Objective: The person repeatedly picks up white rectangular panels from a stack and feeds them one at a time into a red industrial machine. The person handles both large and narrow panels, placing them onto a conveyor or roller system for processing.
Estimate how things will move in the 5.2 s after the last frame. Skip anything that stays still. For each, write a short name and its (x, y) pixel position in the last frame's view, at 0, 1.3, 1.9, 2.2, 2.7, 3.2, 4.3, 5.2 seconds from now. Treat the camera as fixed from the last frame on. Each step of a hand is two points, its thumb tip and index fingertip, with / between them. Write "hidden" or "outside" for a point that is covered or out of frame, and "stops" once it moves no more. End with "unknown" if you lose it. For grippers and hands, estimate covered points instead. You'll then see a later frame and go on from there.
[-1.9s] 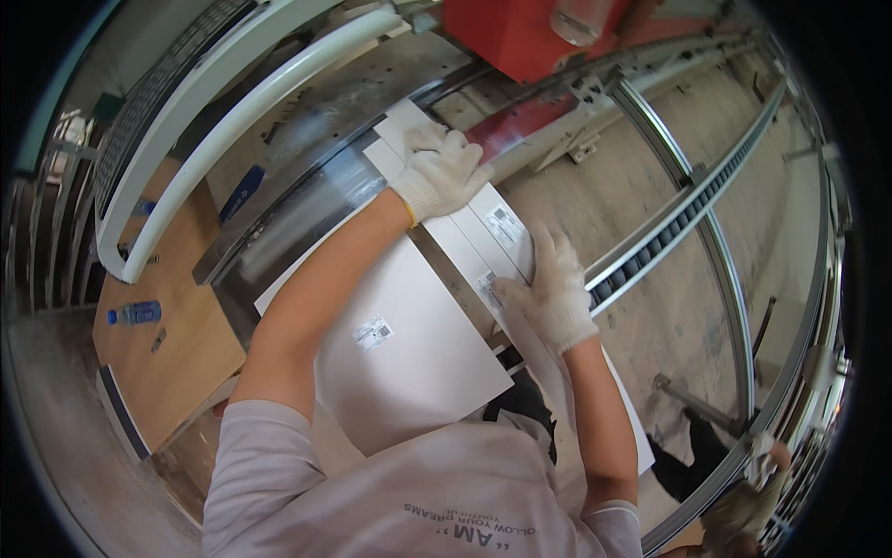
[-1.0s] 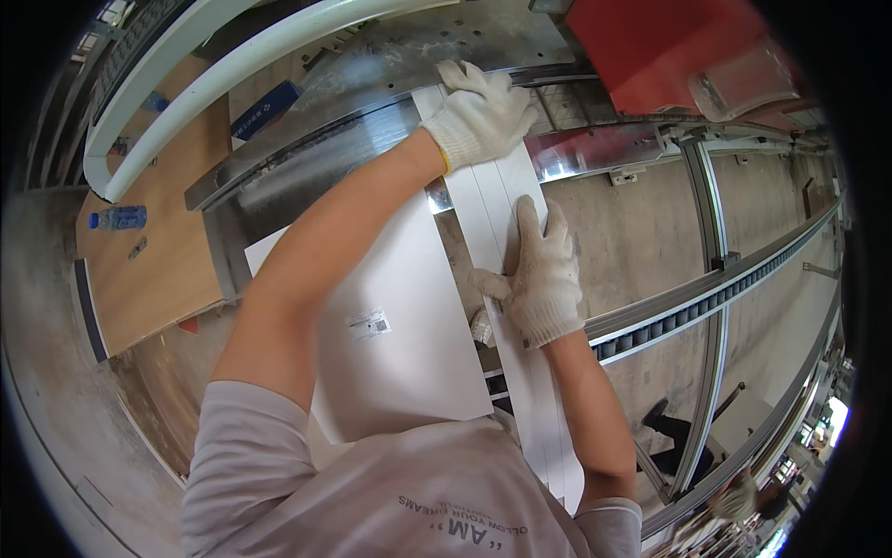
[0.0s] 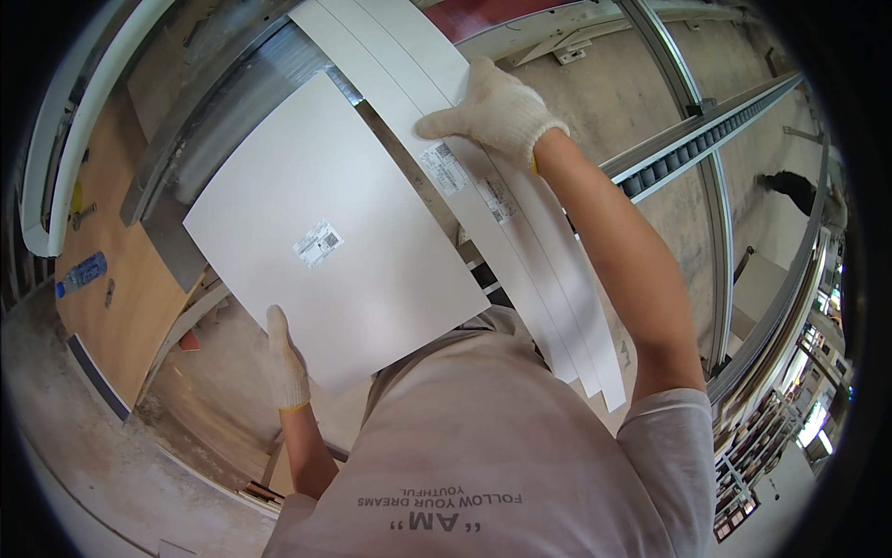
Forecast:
large white square panel: (332, 234) (280, 165) (288, 161) (294, 158) (283, 147) (286, 154) (331, 166) hidden
bunch of long narrow white strips: (488, 195) (484, 152) (485, 142) (488, 141) (496, 143) (499, 140) (538, 144) (726, 219)
left hand: (270, 308)/(270, 293) (244, 253)/(263, 243) (248, 259)/(267, 251) (246, 261)/(263, 251) (246, 253)/(262, 243) (248, 243)/(261, 230) (259, 205)/(286, 213) (517, 229)/(529, 205)
right hand: (428, 136)/(478, 90) (447, 128)/(464, 92) (451, 116)/(458, 99) (453, 111)/(456, 97) (449, 95)/(456, 89) (449, 93)/(461, 88) (452, 50)/(502, 34) (460, 488)/(463, 477)

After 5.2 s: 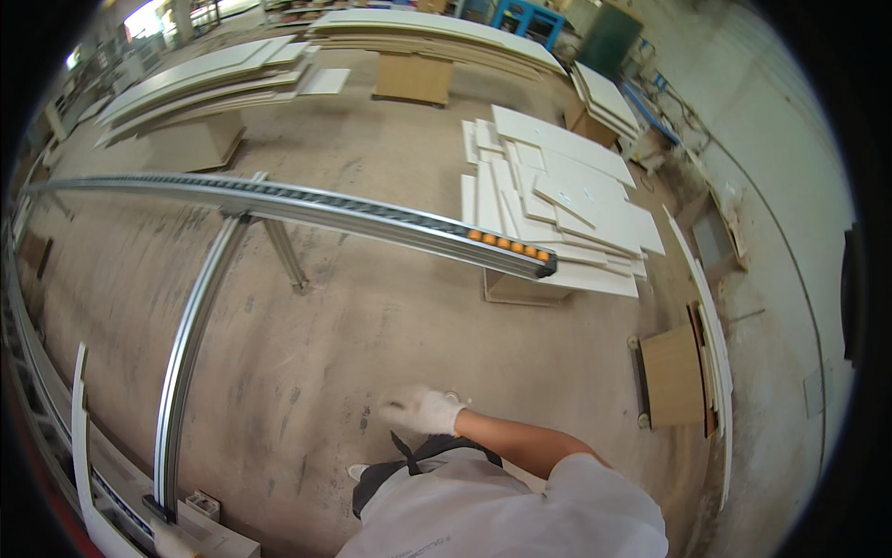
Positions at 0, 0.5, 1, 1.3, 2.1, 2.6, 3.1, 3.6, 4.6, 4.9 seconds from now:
small white rectangular panel: (569, 198) (569, 198) (581, 222) (601, 234) (660, 243) (659, 264) (665, 316) (643, 279) (714, 332) (723, 334)
left hand: (158, 519)/(152, 514) (548, 204)/(532, 220) (562, 197)/(550, 209) (593, 227)/(583, 237) (663, 286)/(659, 291) (636, 278)/(628, 281) (684, 299)/(675, 307) (655, 269)/(645, 274) (725, 328)/(718, 331) (732, 328)/(725, 332)
right hand: (383, 415)/(383, 409) (607, 336)/(602, 337) (605, 343)/(602, 346) (614, 253)/(600, 254) (667, 265)/(671, 251) (674, 277)/(670, 269) (678, 321)/(669, 320) (658, 290)/(648, 294) (722, 367)/(718, 373) (731, 373)/(730, 380)

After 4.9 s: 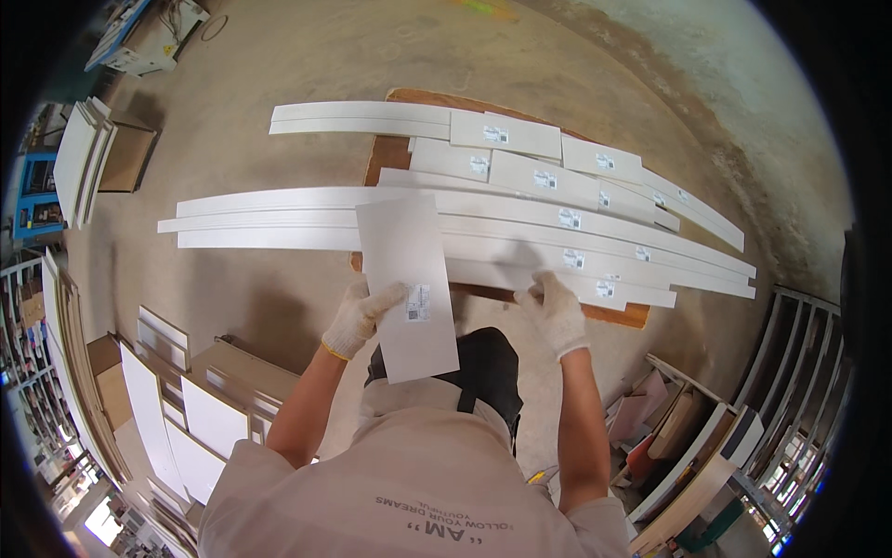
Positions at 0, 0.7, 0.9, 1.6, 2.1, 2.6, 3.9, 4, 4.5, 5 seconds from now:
small white rectangular panel: (408, 287) (376, 322) (397, 318) (419, 336) (387, 531) outside outside outside outside outside
small narrow white panel: (505, 134) (503, 140) (501, 132) (598, 164) (388, 456) outside outside outside outside outside
left hand: (399, 288)/(405, 285) (369, 327)/(369, 322) (388, 319)/(385, 316) (421, 352)/(417, 344) (390, 547)/(391, 518) outside outside outside outside outside
right hand: (519, 294)/(535, 278) (473, 161)/(475, 117) (470, 149)/(464, 111) (609, 173)/(603, 142) (391, 443)/(351, 445) outside outside outside outside outside

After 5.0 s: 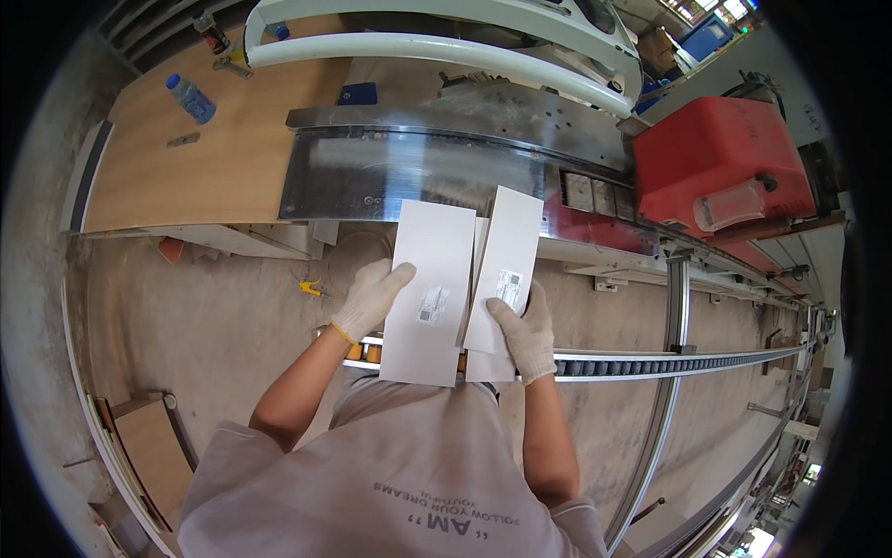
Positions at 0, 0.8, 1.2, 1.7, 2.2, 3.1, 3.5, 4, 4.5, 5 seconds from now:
small white rectangular panel: (428, 293) (430, 294) (428, 295) (431, 257) (437, 228) (432, 218) (436, 220) (453, 221) (466, 221) (474, 217)
small narrow white panel: (505, 272) (507, 270) (546, 301) (542, 263) (546, 231) (548, 217) (550, 216) (564, 218) (578, 224) (580, 223)
small narrow white panel: (475, 296) (475, 296) (475, 296) (493, 262) (497, 236) (495, 219) (500, 218) (514, 222) (526, 225) (531, 218)
left hand: (407, 269)/(402, 280) (408, 272)/(408, 278) (410, 271)/(408, 286) (423, 258)/(411, 274) (430, 221)/(414, 247) (414, 228)/(403, 265) (416, 233)/(407, 264) (439, 235)/(442, 243) (451, 233)/(446, 253) (456, 221)/(448, 258)
right hand: (490, 303)/(518, 280) (514, 290)/(516, 291) (564, 311)/(551, 312) (516, 303)/(561, 269) (511, 310)/(553, 245) (506, 268)/(510, 244) (507, 258)/(512, 239) (530, 259)/(534, 239) (540, 260)/(548, 243) (541, 258)/(539, 237)

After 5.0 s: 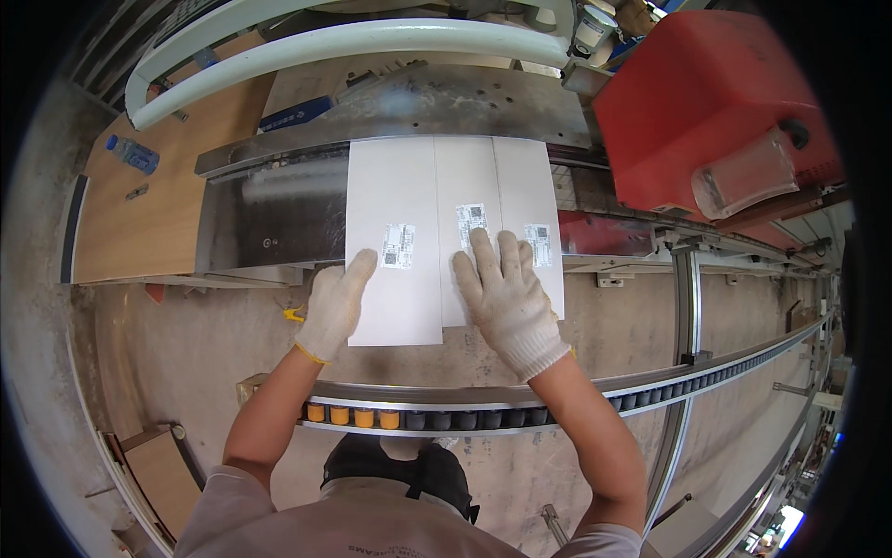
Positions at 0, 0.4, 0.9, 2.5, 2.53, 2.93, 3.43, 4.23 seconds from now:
small white rectangular panel: (393, 240) (394, 244) (398, 245) (637, 262) (641, 262) (672, 263) (706, 264) (755, 266)
small narrow white panel: (530, 229) (530, 228) (536, 230) (712, 263) (713, 262) (733, 265) (752, 264) (773, 266)
small narrow white panel: (470, 229) (471, 232) (474, 234) (679, 260) (679, 259) (705, 261) (730, 262) (759, 260)
left hand: (367, 250)/(369, 293) (368, 259)/(373, 293) (374, 263)/(382, 293) (630, 247)/(610, 271) (637, 247)/(618, 270) (674, 252)/(650, 274) (712, 257)/(686, 276) (757, 267)/(738, 280)
right hand: (481, 281)/(472, 255) (476, 296)/(468, 267) (484, 296)/(477, 270) (686, 286)/(687, 262) (689, 286)/(690, 263) (714, 286)/(716, 266) (736, 281)/(738, 265) (766, 300)/(770, 281)

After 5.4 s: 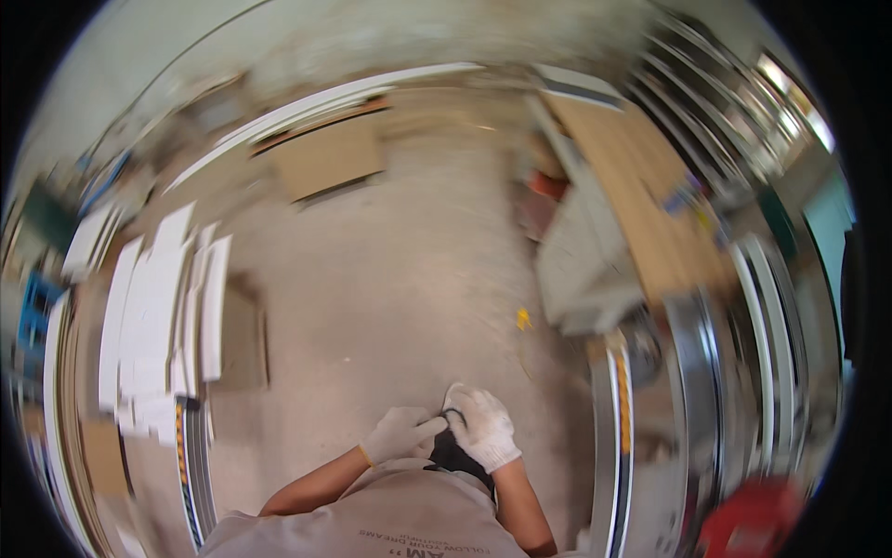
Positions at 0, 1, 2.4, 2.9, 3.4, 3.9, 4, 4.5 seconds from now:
large white rectangular panel: (160, 300) (160, 300) (181, 278) (311, 409) (658, 351) (723, 415) (720, 436) (715, 499)
left hand: (439, 427)/(430, 428) (229, 329)/(237, 343) (228, 336)/(238, 339) (391, 319)/(407, 316) (569, 307)/(554, 309) (598, 382)/(587, 380) (587, 386)/(586, 381) (669, 431)/(642, 424)
right hand: (454, 412)/(455, 393) (303, 227)/(296, 224) (244, 224)/(256, 230) (226, 375)/(230, 379) (573, 503)/(546, 514) (615, 395)/(624, 396) (619, 408)/(628, 408) (616, 480)/(620, 476)

